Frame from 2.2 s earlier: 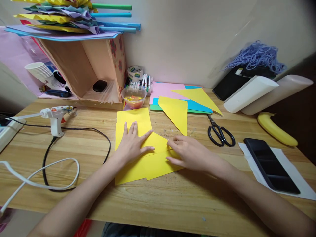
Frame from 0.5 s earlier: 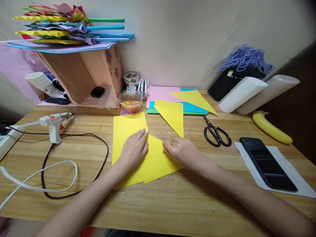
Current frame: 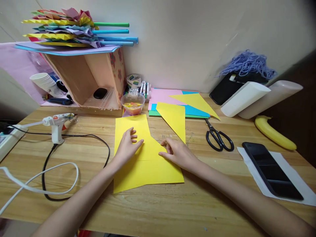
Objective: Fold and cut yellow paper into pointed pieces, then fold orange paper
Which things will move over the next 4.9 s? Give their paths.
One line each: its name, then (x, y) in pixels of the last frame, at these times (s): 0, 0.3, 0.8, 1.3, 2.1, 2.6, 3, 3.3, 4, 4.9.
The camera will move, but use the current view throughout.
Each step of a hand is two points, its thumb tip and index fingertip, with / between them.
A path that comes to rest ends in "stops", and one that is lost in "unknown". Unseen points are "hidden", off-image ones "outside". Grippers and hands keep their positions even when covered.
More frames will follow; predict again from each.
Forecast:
yellow paper sheet: (156, 162) (154, 160) (154, 177) (158, 172) (136, 167) (135, 167) (135, 168) (135, 168) (136, 171) (142, 176)
left hand: (142, 139)/(134, 128) (145, 137)/(139, 144) (153, 148)/(156, 151) (160, 155)/(157, 156) (158, 157)/(156, 146) (157, 157)/(156, 147) (153, 146)/(154, 148) (152, 145)/(154, 148) (151, 144)/(150, 147) (153, 145)/(150, 151)
right hand: (161, 153)/(163, 148) (163, 146)/(162, 146) (166, 142)/(160, 137) (173, 132)/(172, 132) (163, 152)/(160, 144) (163, 150)/(160, 145) (163, 150)/(160, 145) (164, 147)/(161, 144) (163, 145)/(162, 143) (168, 137)/(168, 147)

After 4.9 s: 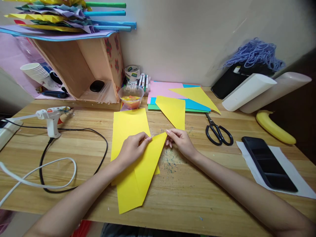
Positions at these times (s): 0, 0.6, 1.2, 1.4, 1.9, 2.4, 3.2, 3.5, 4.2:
yellow paper sheet: (139, 170) (146, 170) (150, 157) (144, 144) (172, 112) (178, 110) stops
yellow paper sheet: (130, 125) (130, 125) (130, 125) (130, 125) (130, 125) (131, 135) (153, 146) (154, 148) (159, 140)
left hand: (151, 139)/(148, 145) (151, 139)/(149, 145) (143, 131)/(142, 135) (134, 125)/(134, 128) (124, 120)/(117, 116) (122, 125)/(115, 114) (138, 130)/(139, 128) (143, 135)/(138, 124) (132, 124)/(133, 122)
right hand: (167, 131)/(167, 141) (163, 136)/(163, 141) (159, 146)/(157, 144) (166, 131)/(159, 134) (181, 120)/(179, 123) (176, 122)/(166, 126) (171, 126)/(166, 121) (165, 133)/(164, 120) (170, 129)/(166, 123)

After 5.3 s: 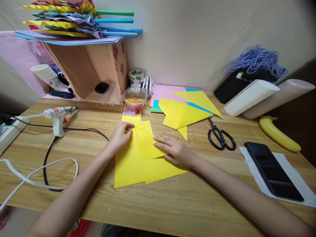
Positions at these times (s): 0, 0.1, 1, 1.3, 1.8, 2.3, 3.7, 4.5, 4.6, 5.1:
yellow paper sheet: (156, 151) (156, 152) (155, 153) (155, 153) (154, 153) (154, 154) (160, 157) (159, 155) (159, 155) (153, 149)
left hand: (131, 130)/(133, 127) (130, 127)/(132, 123) (146, 139)/(149, 129) (148, 141)/(150, 128) (148, 141)/(150, 128) (151, 148)/(154, 132) (151, 148)/(155, 133) (138, 127)/(134, 122) (140, 129)/(138, 125) (149, 135)/(147, 137)
right hand: (167, 152)/(155, 146) (168, 152)/(155, 145) (166, 153)/(154, 146) (166, 153)/(154, 146) (165, 153)/(154, 146) (162, 158)/(152, 147) unknown

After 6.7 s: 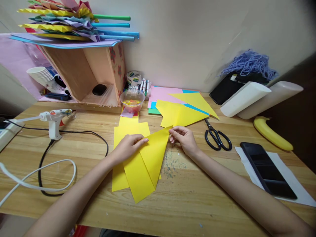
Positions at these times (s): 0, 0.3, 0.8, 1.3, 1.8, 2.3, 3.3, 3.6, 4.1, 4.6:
yellow paper sheet: (147, 161) (145, 163) (146, 163) (139, 160) (141, 150) (142, 143) (139, 146) stops
left hand: (148, 140)/(140, 149) (149, 142)/(141, 150) (149, 142)/(141, 150) (139, 129)/(141, 138) (145, 142)/(139, 134) (149, 148)/(152, 136) (144, 148)/(130, 153) (144, 150)/(132, 154) (142, 139)/(134, 147) (140, 139)/(135, 147)
right hand: (170, 131)/(170, 132) (167, 134)/(169, 134) (169, 132)/(169, 128) (168, 134)/(168, 132) (168, 134)/(168, 133) (166, 137)/(165, 132) (167, 137)/(167, 139) (165, 136)/(168, 138) (163, 135)/(166, 135) (164, 135)/(165, 135)

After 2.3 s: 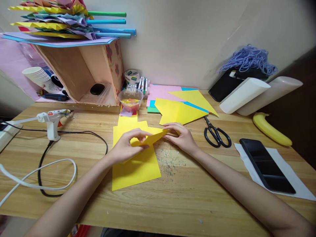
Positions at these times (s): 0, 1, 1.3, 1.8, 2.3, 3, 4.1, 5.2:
left hand: (148, 146)/(151, 135) (144, 147)/(129, 152) (143, 149)/(132, 153) (141, 138)/(133, 146) (140, 137)/(134, 146) (139, 138)/(134, 145) (138, 139)/(130, 137) (139, 139)/(130, 137)
right hand: (166, 136)/(164, 131) (166, 135)/(166, 138) (165, 135)/(167, 136) (163, 133)/(165, 133) (163, 134)/(164, 133) (163, 135)/(163, 133) (165, 136)/(160, 136) (151, 159)/(149, 144)

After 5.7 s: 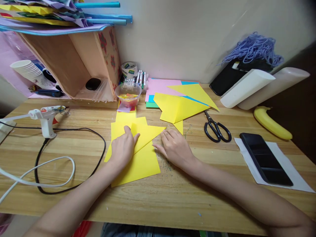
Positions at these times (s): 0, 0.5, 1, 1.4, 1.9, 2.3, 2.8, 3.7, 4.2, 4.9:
yellow paper sheet: (139, 140) (139, 139) (137, 140) (132, 140) (131, 140) (130, 143) (156, 110) (189, 102) (186, 104) (186, 104)
yellow paper sheet: (139, 162) (139, 162) (139, 162) (139, 162) (139, 162) (139, 162) (139, 162) (134, 150) (133, 152) (161, 147)
left hand: (137, 135)/(128, 134) (137, 135)/(128, 133) (147, 140)/(157, 132) (146, 146)/(156, 138) (117, 172)/(131, 158) (113, 181)/(126, 166) (169, 162)/(170, 163) (131, 132)/(123, 119) (124, 130)/(115, 115) (140, 140)/(141, 131)
right hand: (154, 145)/(160, 136) (159, 139)/(162, 133) (160, 138)/(163, 130) (159, 138)/(164, 130) (159, 137)/(162, 135) (154, 135)/(159, 128) (174, 131)/(171, 132) (196, 114)/(198, 110) (147, 125)/(146, 120) (170, 128)/(167, 124)

